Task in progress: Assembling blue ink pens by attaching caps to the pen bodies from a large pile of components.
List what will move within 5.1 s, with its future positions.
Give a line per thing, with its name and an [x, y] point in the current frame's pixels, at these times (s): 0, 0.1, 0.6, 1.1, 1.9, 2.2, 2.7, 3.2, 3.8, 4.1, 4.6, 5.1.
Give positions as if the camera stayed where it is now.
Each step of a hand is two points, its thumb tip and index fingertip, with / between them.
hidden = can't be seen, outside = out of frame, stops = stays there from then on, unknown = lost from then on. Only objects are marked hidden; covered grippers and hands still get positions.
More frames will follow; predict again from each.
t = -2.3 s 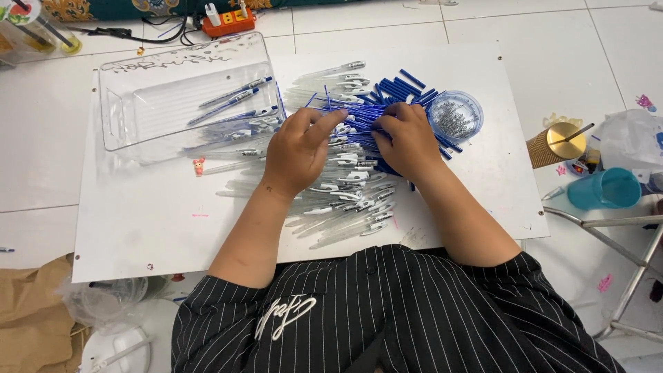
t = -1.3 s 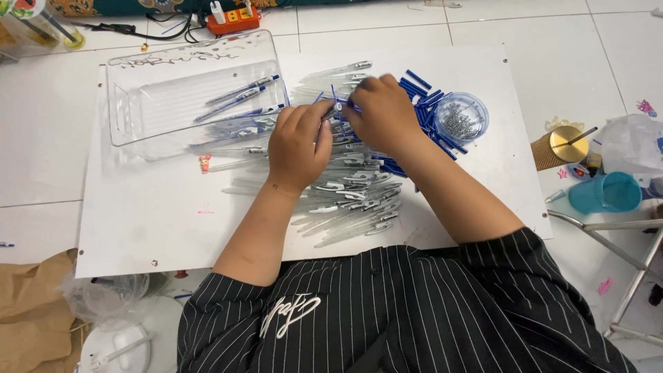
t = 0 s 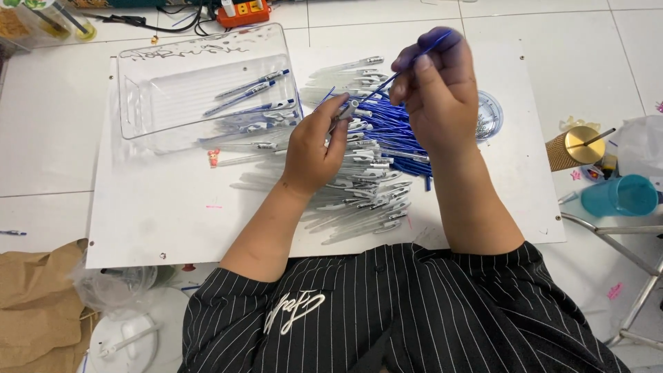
clear pen barrel with white clip: [342, 116] [342, 117] [350, 116] [346, 113] [352, 115] [354, 119] [357, 129] [355, 127] [360, 134] [361, 133] [363, 127] [258, 84]
thin blue ink refill: [402, 70] [400, 71] [379, 95] hidden hidden hidden hidden hidden hidden hidden hidden hidden
left hand: [347, 121]/[348, 97] [348, 122]/[351, 99] [348, 127]/[356, 104] [343, 122]/[350, 101] [349, 122]/[358, 103] [352, 128]/[363, 110] [354, 135]/[364, 125] [354, 132]/[361, 117] [358, 138]/[364, 129] [358, 137]/[364, 132] [353, 131]/[361, 120] [253, 87]/[254, 87]
right hand: [419, 59]/[425, 47] [414, 65]/[415, 53] [381, 107]/[373, 70] [457, 88]/[447, 82] [401, 98]/[395, 93] [393, 111]/[389, 104] [384, 126]/[378, 120] [387, 122]/[383, 114] [382, 126]/[381, 131] [386, 123]/[384, 142] [395, 112]/[391, 136] [444, 77]/[441, 91]

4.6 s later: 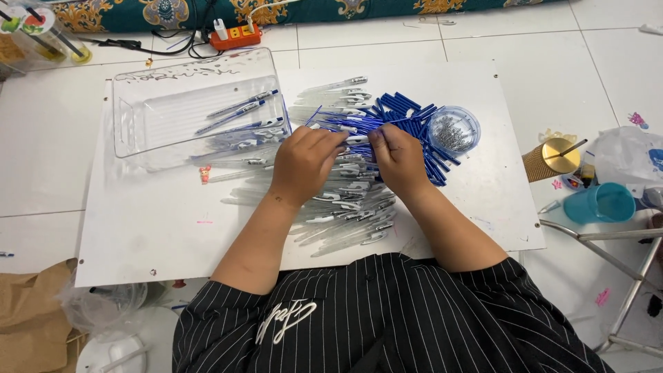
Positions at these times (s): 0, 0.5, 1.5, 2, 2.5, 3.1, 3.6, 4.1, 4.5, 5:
clear pen barrel with white clip: [347, 142] [247, 104] [236, 110] stops
clear pen barrel with white clip: hidden hidden [332, 149] [340, 145] [345, 144] [341, 135] [340, 128] [350, 140] stops
left hand: [339, 146]/[345, 136] [243, 107]/[244, 106] [333, 161]/[334, 157] [334, 151]/[337, 144] [339, 147]/[343, 140] [336, 140]/[339, 133] [334, 139]/[340, 124] [341, 144]/[356, 131] [335, 143]/[351, 129] [336, 143]/[349, 131]
right hand: [377, 128]/[375, 150] [423, 95]/[421, 108] [444, 125]/[446, 120] [447, 126]/[451, 121] [447, 128]/[455, 121] [449, 127]/[457, 122] [428, 104]/[428, 99] [378, 133]/[371, 129] [383, 131]/[376, 128] [375, 135]/[371, 130]

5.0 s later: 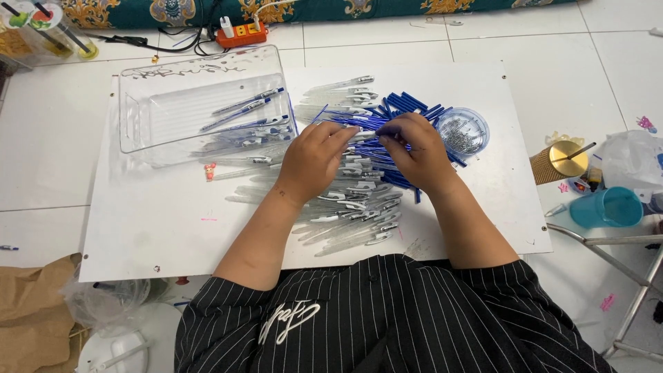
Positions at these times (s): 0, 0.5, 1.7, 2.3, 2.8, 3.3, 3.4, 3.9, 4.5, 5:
clear pen barrel with white clip: [352, 137] [352, 136] [332, 120] [334, 119] [342, 121] [343, 127] [343, 127] [342, 126] [343, 127] [341, 122]
thin blue ink refill: hidden hidden hidden [401, 107] [400, 108] [391, 112] [386, 114] [388, 111] [368, 115] hidden
left hand: [342, 141]/[356, 129] [344, 141]/[355, 129] [325, 126]/[333, 109] [322, 130]/[337, 108] [322, 140]/[349, 114] [322, 142]/[353, 118] [323, 142]/[354, 118] [323, 141]/[351, 117] [326, 139]/[352, 116] [329, 137]/[345, 114]
right hand: [382, 134]/[378, 129] [387, 130]/[384, 127] [387, 127]/[388, 116] [412, 110]/[405, 103] [446, 96]/[420, 103] [435, 99]/[407, 103] [428, 102]/[401, 107] [440, 99]/[407, 102] [381, 114]/[374, 94] [392, 109]/[398, 99]

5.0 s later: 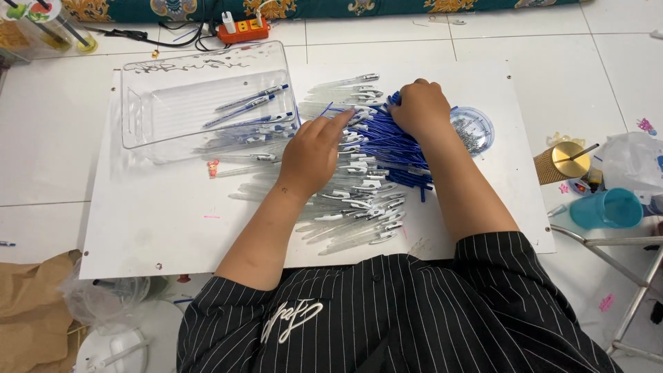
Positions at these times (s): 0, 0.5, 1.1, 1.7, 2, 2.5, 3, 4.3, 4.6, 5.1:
clear pen barrel with white clip: [347, 120] [347, 123] [352, 124] [356, 133] [357, 137] [356, 139] [356, 131] [354, 133] [357, 136] [359, 137]
blue pen cap tube: [395, 99] [387, 104] [386, 117] [399, 114] [402, 116] [391, 120] [398, 114] [390, 123] [387, 129] [394, 129]
left hand: [335, 135]/[351, 113] [337, 132]/[351, 110] [340, 135]/[354, 115] [348, 139]/[360, 118] [349, 141]/[362, 119] [352, 143]/[364, 123] [344, 139]/[356, 120] [344, 140]/[355, 126] [351, 144]/[363, 132] [352, 144]/[358, 133]
right hand: [397, 108]/[403, 98] [396, 106]/[394, 96] [397, 118]/[386, 113] [396, 122]/[393, 115] [394, 123]/[400, 111] [383, 129]/[392, 110] [398, 120]/[402, 107] [388, 125]/[382, 119] [388, 128]/[384, 136] [400, 121]/[394, 137]

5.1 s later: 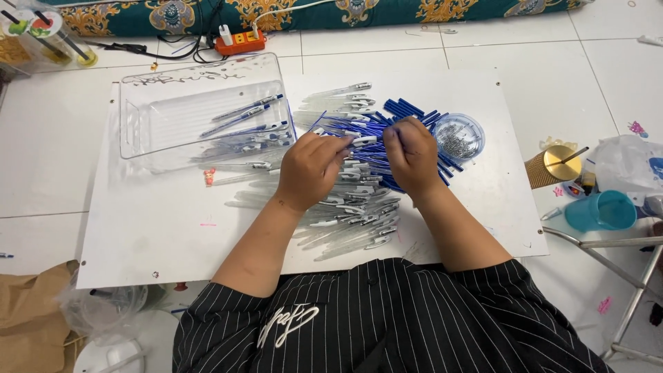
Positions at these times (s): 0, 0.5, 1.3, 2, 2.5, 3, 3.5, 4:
blue pen cap tube: [386, 135] [379, 133] [378, 137] [377, 134] [378, 136] [386, 126] [392, 122] [409, 109]
left hand: [346, 150]/[352, 138] [342, 145]/[348, 134] [345, 148]/[349, 140] [343, 146]/[346, 134] [346, 148]/[349, 138] [344, 146]/[349, 133] [336, 154]/[348, 130] [332, 151]/[352, 133]
right hand: [393, 127]/[387, 143] [381, 131]/[375, 128] [379, 133]/[377, 139] [378, 131]/[375, 127] [379, 131]/[375, 137] [395, 120]/[387, 127] [402, 119]/[394, 120] [418, 106]/[413, 104]

